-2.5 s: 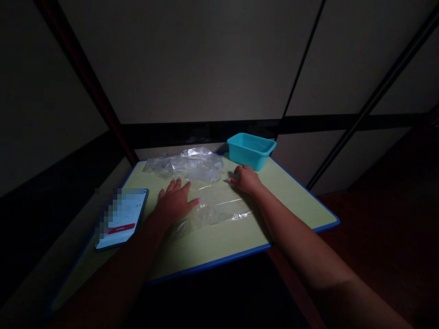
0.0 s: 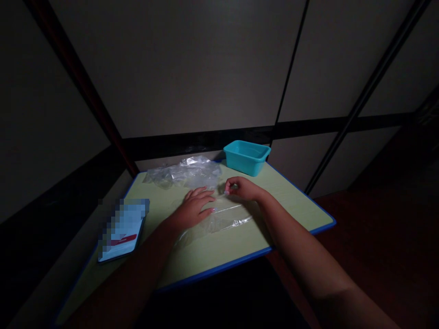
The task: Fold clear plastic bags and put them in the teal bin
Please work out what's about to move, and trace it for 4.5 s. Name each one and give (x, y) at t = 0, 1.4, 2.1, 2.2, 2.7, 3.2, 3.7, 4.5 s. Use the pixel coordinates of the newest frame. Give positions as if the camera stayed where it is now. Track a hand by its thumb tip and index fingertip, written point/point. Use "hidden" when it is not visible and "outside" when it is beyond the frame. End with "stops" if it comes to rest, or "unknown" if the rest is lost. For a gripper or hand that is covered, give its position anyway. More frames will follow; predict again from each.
left hand: (213, 209)/(216, 201) (215, 210)/(220, 199) (206, 203)/(210, 195) (204, 202)/(210, 191) (196, 197)/(197, 197) (198, 202)/(199, 205) (202, 206)/(202, 209) (200, 199)/(200, 196)

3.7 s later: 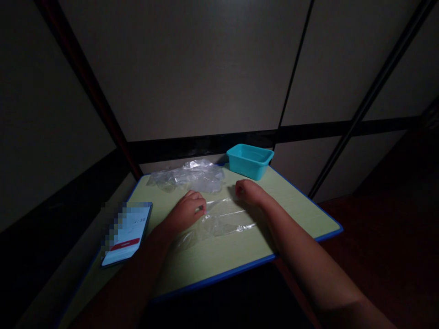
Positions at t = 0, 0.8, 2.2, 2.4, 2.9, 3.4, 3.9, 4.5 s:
left hand: (205, 210)/(205, 213) (203, 202)/(203, 200) (212, 215)/(214, 200) (208, 210)/(208, 196) (208, 213)/(203, 196) (208, 214)/(206, 197) (210, 214)/(208, 196) (211, 216)/(211, 200)
right hand: (240, 194)/(237, 195) (236, 196)/(234, 194) (240, 190)/(238, 185) (230, 197)/(228, 192) (236, 199)/(233, 197) (243, 195)/(236, 195) (234, 193)/(234, 188) (240, 195)/(236, 194)

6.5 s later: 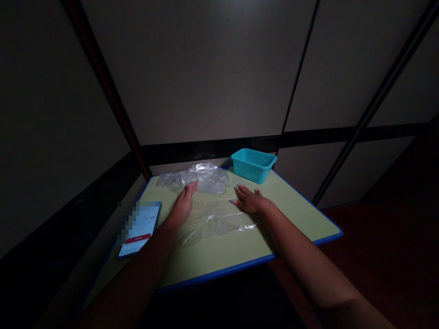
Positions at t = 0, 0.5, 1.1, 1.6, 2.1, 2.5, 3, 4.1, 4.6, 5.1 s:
left hand: (189, 184)/(198, 182) (193, 188)/(193, 190) (214, 216)/(208, 197) (203, 194)/(201, 188) (181, 182)/(194, 187) (199, 201)/(189, 196) (201, 205)/(190, 199) (198, 204)/(189, 201) (195, 203)/(190, 196) (196, 201)/(192, 202)

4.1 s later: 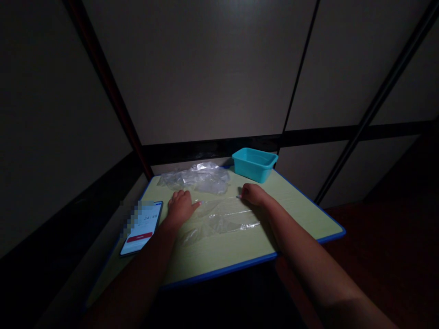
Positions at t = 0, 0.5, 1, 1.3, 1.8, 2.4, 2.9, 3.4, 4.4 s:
left hand: (199, 202)/(190, 200) (196, 202)/(191, 195) (197, 200)/(193, 201) (196, 200)/(192, 200) (202, 197)/(197, 191) (216, 223)/(210, 201) (215, 227)/(209, 201) (215, 224)/(208, 199) (214, 213)/(212, 195)
right hand: (239, 197)/(242, 194) (239, 198)/(242, 194) (237, 194)/(242, 189) (236, 195)/(242, 192) (236, 195)/(243, 193) (240, 191)/(245, 190) (244, 192)/(249, 187) stops

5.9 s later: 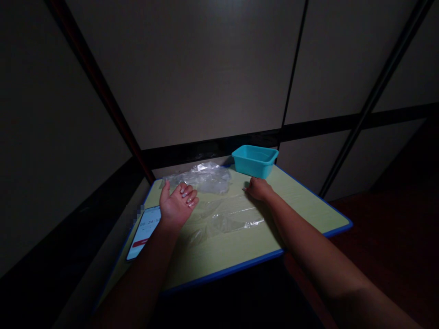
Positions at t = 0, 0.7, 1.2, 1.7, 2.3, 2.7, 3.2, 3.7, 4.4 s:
left hand: (170, 180)/(180, 192) (178, 181)/(181, 195) (177, 182)/(182, 194) (172, 182)/(181, 193) (182, 181)/(187, 201) (216, 211)/(210, 195) (219, 225)/(210, 202) (219, 227)/(210, 201) unknown

